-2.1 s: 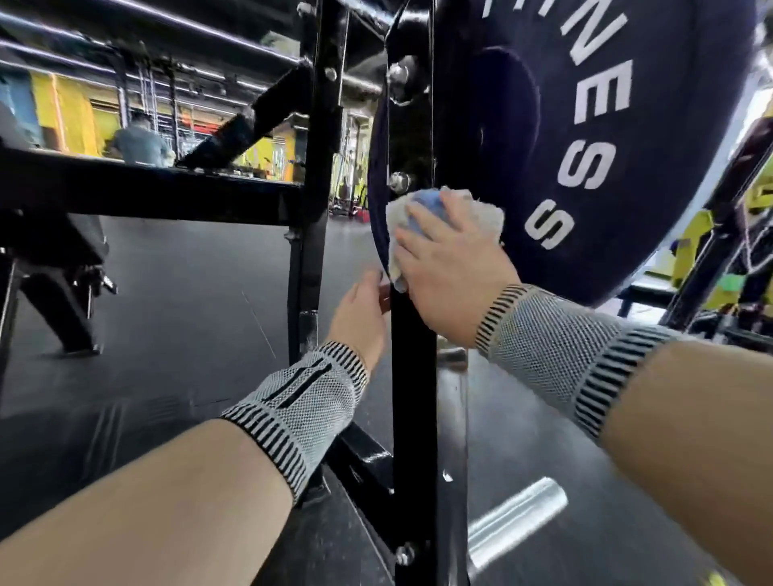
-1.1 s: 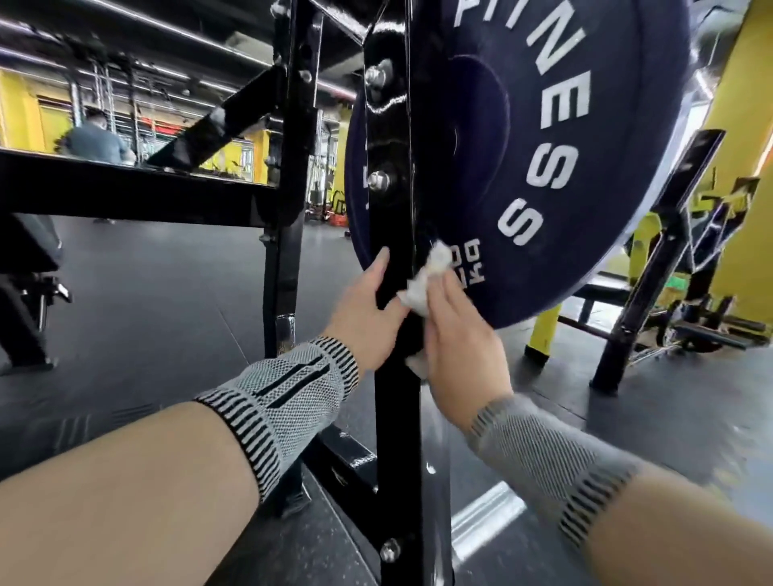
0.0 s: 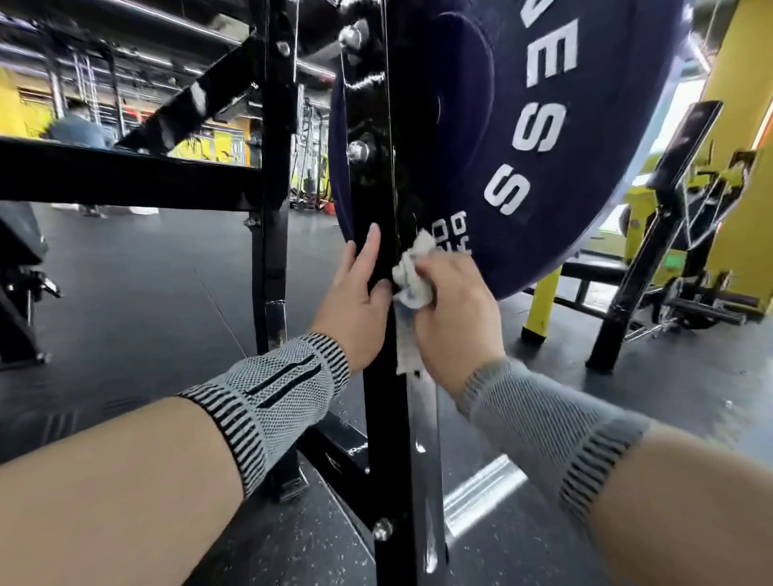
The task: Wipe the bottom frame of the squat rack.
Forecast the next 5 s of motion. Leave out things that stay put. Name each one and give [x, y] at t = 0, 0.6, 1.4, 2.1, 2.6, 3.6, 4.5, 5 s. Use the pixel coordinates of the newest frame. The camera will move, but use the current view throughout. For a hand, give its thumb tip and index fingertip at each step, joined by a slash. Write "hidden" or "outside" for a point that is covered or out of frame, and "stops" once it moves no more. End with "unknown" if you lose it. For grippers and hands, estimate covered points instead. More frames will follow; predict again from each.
white and blue towel: [413, 284] [407, 234] [386, 313] [388, 262] [359, 211] [405, 356] [406, 479] [408, 434]
left hand: [386, 278]/[377, 220] [376, 324]/[381, 258] [350, 345]/[372, 299] [378, 273]/[391, 262] [358, 220]/[367, 207] [380, 356]/[388, 344] [398, 482]/[399, 475] [361, 497]/[380, 448]
right hand: [414, 291]/[406, 262] [406, 250]/[399, 224] [410, 328]/[381, 314] [391, 206]/[381, 209] [369, 219]/[390, 219] [453, 343]/[442, 341] [410, 493]/[419, 465] [422, 437]/[427, 398]

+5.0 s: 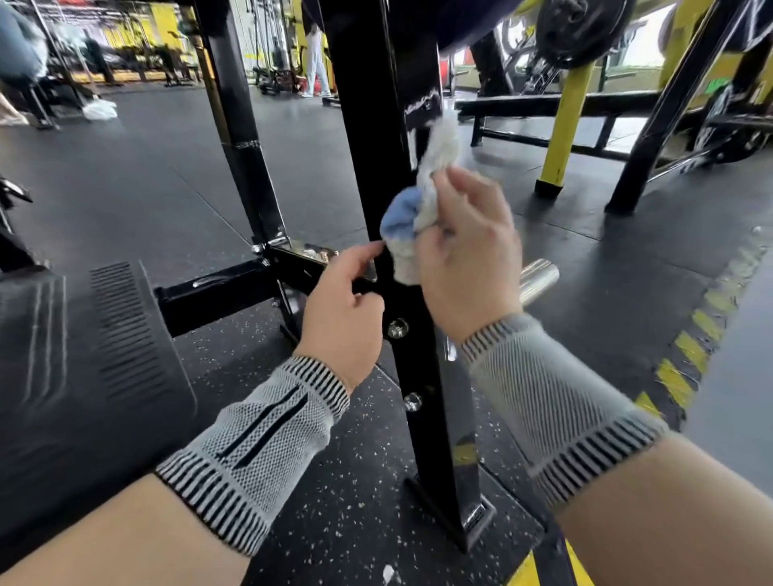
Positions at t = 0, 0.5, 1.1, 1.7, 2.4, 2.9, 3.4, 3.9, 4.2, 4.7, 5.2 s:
white and blue towel: [414, 211] [425, 233] [463, 317] [441, 283] [415, 333] [427, 271] [436, 373] [445, 384] [458, 302] [458, 369] [462, 419]
left hand: [369, 293]/[384, 240] [389, 313]/[400, 253] [377, 289]/[395, 225] [379, 308]/[392, 247] [383, 337]/[399, 278] [391, 304]/[398, 240] [408, 351]/[397, 313] [435, 373]/[460, 371] [420, 341]/[426, 339] [409, 378]/[430, 372] [405, 386]/[432, 377]
right hand: [431, 210]/[434, 164] [413, 263]/[433, 211] [478, 293]/[478, 278] [457, 308]/[445, 277] [417, 369]/[417, 339] [448, 285]/[438, 271] [450, 356]/[454, 344] [444, 402]/[449, 393] [469, 322]/[463, 314] [457, 382]/[456, 378] [467, 419]/[470, 415]

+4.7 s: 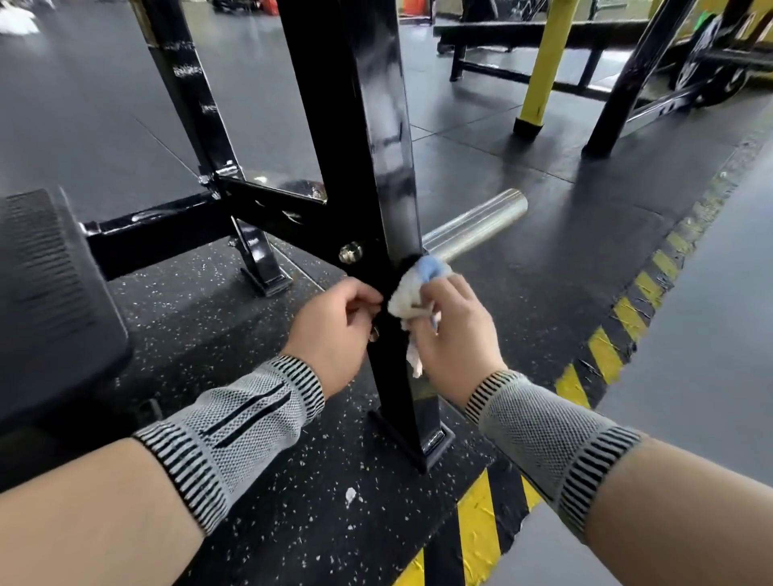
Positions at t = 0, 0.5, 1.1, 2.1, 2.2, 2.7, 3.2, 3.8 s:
white and blue towel: [415, 296] [419, 348] [400, 325] [395, 403] [379, 377] [372, 349] [356, 318] [384, 395]
left hand: [363, 307]/[385, 299] [360, 315]/[388, 305] [362, 364]/[379, 358] [377, 388]/[384, 390] [364, 357]/[373, 362] [357, 347]/[375, 347] [352, 311]/[363, 316] [375, 395]/[383, 368]
right hand: [414, 310]/[412, 305] [425, 348]/[427, 343] [396, 341]/[413, 338] [422, 414]/[408, 422] [428, 408]/[413, 415] [437, 390]/[422, 399] [423, 367]/[407, 377] [419, 363]/[409, 376]

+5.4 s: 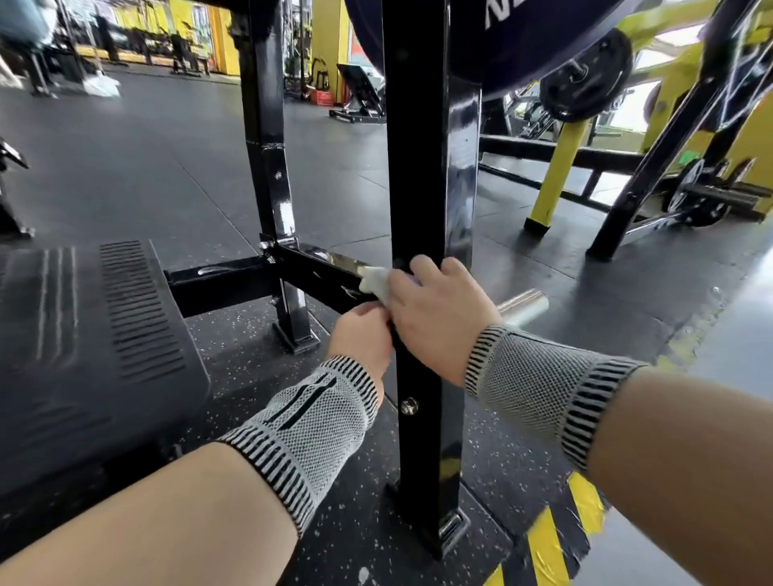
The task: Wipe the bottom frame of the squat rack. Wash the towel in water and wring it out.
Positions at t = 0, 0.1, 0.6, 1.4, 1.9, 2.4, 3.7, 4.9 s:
white and blue towel: [377, 283] [376, 268] [418, 189] [433, 374] [443, 491] [419, 536] hidden hidden
left hand: [390, 308]/[402, 304] [386, 298]/[397, 288] [370, 299]/[386, 277] [388, 415]/[413, 412] [404, 471]/[433, 474] [406, 498]/[411, 525] unknown
right hand: [410, 323]/[416, 309] [410, 293]/[413, 286] [473, 229]/[439, 197] [462, 401]/[452, 383] [477, 512]/[461, 497] [440, 541]/[435, 525] unknown

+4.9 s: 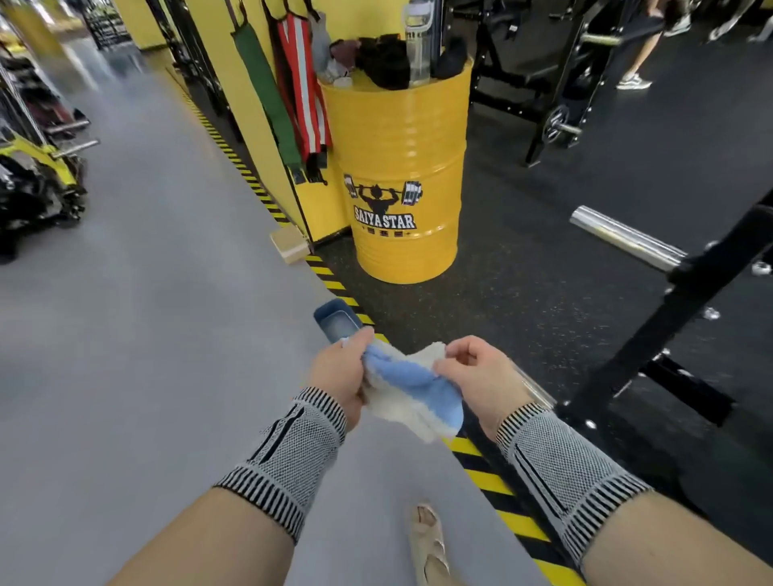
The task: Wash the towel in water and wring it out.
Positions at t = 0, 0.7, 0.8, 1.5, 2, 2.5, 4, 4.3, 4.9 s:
white and blue towel: [408, 384] [274, 242] [271, 237] [300, 270] [332, 318] [345, 327] stops
left hand: [371, 332]/[381, 347] [257, 217]/[255, 220] [261, 214]/[260, 216] [293, 260]/[294, 258] [331, 309]/[331, 308] [347, 322]/[346, 329] [343, 319]/[346, 322] [349, 318]/[347, 329] [343, 319]/[344, 324]
right hand: [432, 367]/[441, 359] [298, 258]/[297, 261] [294, 255]/[292, 257] [318, 279]/[316, 280] [341, 324]/[350, 321] [348, 329]/[350, 332] [347, 328]/[354, 327] [346, 319]/[346, 323] [346, 329]/[350, 330]

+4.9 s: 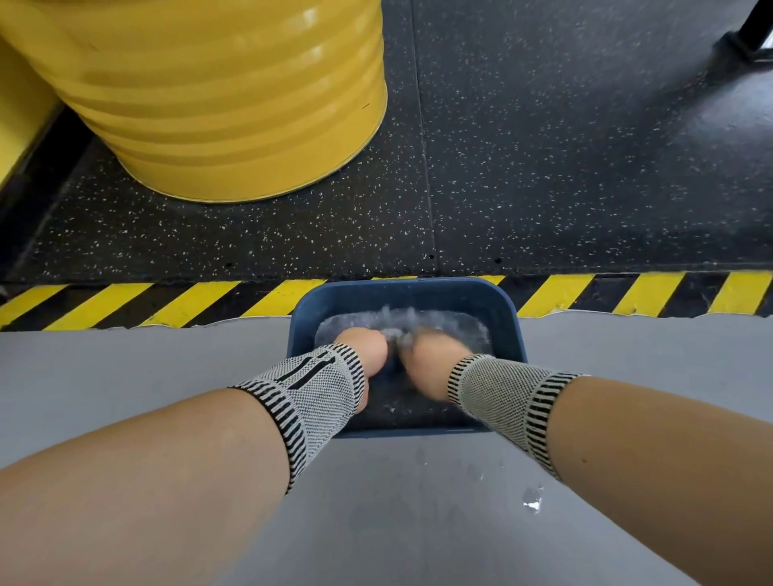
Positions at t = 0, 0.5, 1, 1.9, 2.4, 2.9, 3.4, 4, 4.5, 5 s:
white and blue towel: [395, 342] [384, 376] [397, 365] [398, 369] [407, 345] [396, 361] [406, 367] hidden hidden [408, 306]
left hand: [372, 339]/[373, 347] [390, 317]/[407, 342] [372, 338]/[367, 340] [376, 346]/[371, 351] [391, 338]/[419, 346] [407, 360]/[431, 351] [400, 367]/[400, 355] [439, 407]/[428, 394] [415, 347]/[404, 338] [430, 311]/[414, 314]
right hand: [413, 350]/[413, 343] [368, 307]/[367, 338] [431, 385]/[432, 385] [427, 371]/[422, 355] [432, 324]/[406, 324] [422, 383]/[387, 299] [409, 359]/[414, 353] [431, 360]/[422, 329] [424, 337]/[423, 333] [432, 302]/[423, 287]

